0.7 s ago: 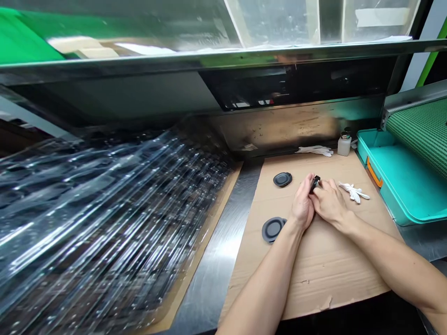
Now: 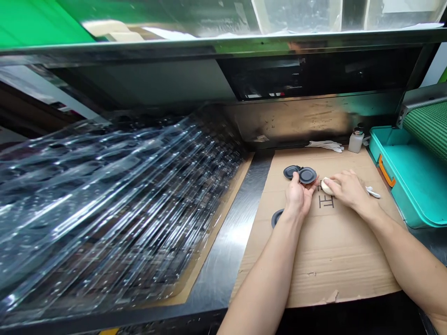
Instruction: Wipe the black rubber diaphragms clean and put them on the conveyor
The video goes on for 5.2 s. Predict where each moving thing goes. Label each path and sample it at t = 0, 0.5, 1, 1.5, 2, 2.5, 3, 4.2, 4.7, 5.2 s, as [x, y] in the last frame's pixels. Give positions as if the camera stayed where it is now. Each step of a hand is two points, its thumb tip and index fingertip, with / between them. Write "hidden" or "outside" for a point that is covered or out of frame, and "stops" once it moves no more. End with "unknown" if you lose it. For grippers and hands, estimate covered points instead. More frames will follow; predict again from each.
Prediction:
black rubber diaphragm: [307, 175] [313, 176] [318, 177] [315, 176] [329, 182] [322, 180] [322, 182] [315, 181] [320, 184] [315, 184]
cream half-round sponge: [327, 186] [335, 189] [335, 189] [335, 189] [335, 189] [335, 189] hidden [322, 179] [325, 181] [329, 178]
small knotted white cloth: [372, 192] [332, 170] [347, 167] [346, 169] [345, 169] [344, 170] [321, 188] hidden [363, 217] [363, 217]
left hand: [295, 172]/[309, 168] [303, 171]/[315, 168] [307, 172]/[318, 170] [304, 171]/[318, 168] [324, 172]/[333, 178] [312, 172]/[327, 172] [315, 174]/[326, 174] [309, 175]/[318, 172] [314, 177]/[323, 176] [308, 176]/[318, 174]
right hand: [329, 179]/[331, 182] [336, 173]/[332, 172] [350, 168]/[348, 167] [350, 170]/[347, 171] [333, 176]/[330, 178] [345, 170]/[343, 172] [327, 189]/[323, 193] [320, 192]/[317, 183] [324, 190]/[323, 187] [331, 185]/[330, 181]

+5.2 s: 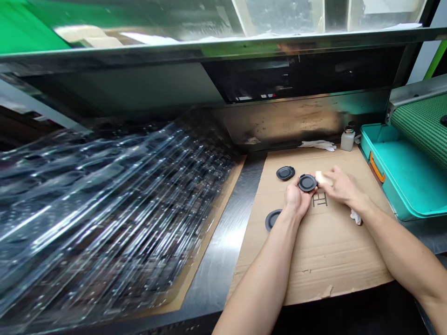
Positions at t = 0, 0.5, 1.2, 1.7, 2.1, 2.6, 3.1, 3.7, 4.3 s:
black rubber diaphragm: [307, 183] [311, 181] [319, 181] [322, 185] [324, 186] [333, 199] [326, 197] [291, 170] [285, 170]
cream half-round sponge: [321, 178] [334, 174] stops
left hand: [299, 177]/[309, 174] [301, 176]/[312, 171] [332, 185]/[310, 164] [334, 190]/[313, 165] [336, 191]/[318, 168] [336, 193]/[339, 192] [329, 201]/[329, 178] [296, 180]/[290, 155] [295, 178]/[283, 158]
right hand: [322, 184]/[322, 180] [331, 177]/[334, 170] [331, 177]/[334, 171] [332, 177]/[334, 171] [332, 178]/[334, 171] [331, 177]/[334, 172] [331, 178]/[334, 171] [331, 179]/[334, 174] [330, 177]/[333, 170]

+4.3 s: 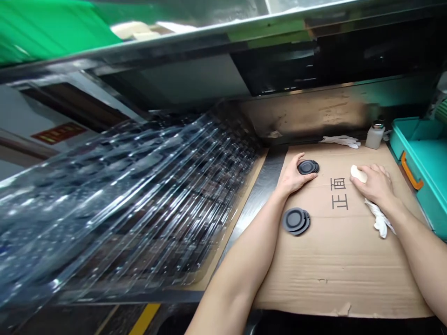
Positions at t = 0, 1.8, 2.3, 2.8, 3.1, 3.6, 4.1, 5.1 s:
black rubber diaphragm: [307, 167] [325, 174] [328, 294] [335, 289] [354, 293] [330, 323] [302, 277] [311, 275]
stack of black rubber diaphragms: [308, 167] [325, 177] [323, 315] [332, 308] [354, 310] outside [296, 289] [309, 285]
cream half-round sponge: [358, 173] [364, 177] [364, 177] [364, 177] [364, 177] [364, 177] [358, 173] [320, 277]
left hand: [317, 175]/[305, 154] [332, 189]/[322, 156] [337, 317]/[322, 238] [342, 316]/[332, 241] [372, 322]/[347, 245] [308, 305]/[332, 264] [281, 246]/[311, 245] [294, 251]/[311, 242]

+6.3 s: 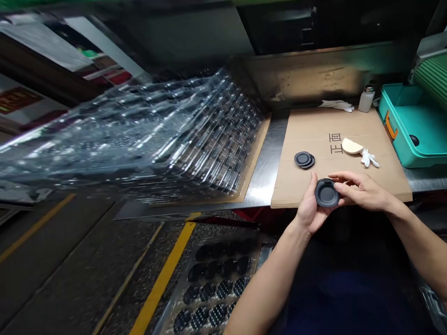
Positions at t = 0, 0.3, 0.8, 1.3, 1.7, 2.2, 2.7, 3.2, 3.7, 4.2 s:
black rubber diaphragm: [327, 194] [335, 199] [359, 237] [353, 249] [347, 240] [345, 235] [344, 239] stops
stack of black rubber diaphragms: [327, 195] [335, 200] [359, 239] [353, 250] [347, 240] [345, 235] [344, 239] stops
orange air blow gun: hidden hidden outside [444, 200] outside [392, 256] [357, 261] [360, 256] [365, 254] [370, 259]
left hand: [315, 171]/[338, 178] [324, 175]/[346, 185] [368, 254]/[356, 219] [365, 255]/[358, 245] [358, 244]/[352, 235] [354, 242]/[349, 231] [350, 245]/[346, 231] stops
right hand: [336, 187]/[328, 178] [341, 194]/[334, 185] [365, 234]/[361, 226] [427, 202]/[436, 202] [443, 196]/[440, 199] [389, 268]/[390, 274] [361, 270]/[375, 285] [364, 267]/[377, 282] [366, 266]/[377, 279] [368, 269]/[379, 282]

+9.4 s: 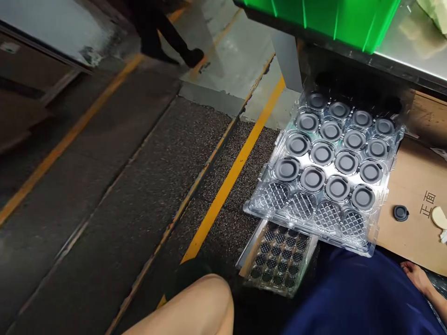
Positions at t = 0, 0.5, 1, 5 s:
right hand: [401, 265]/[400, 269] [401, 267]/[399, 270] [400, 267]/[398, 271] [415, 247]/[410, 250]

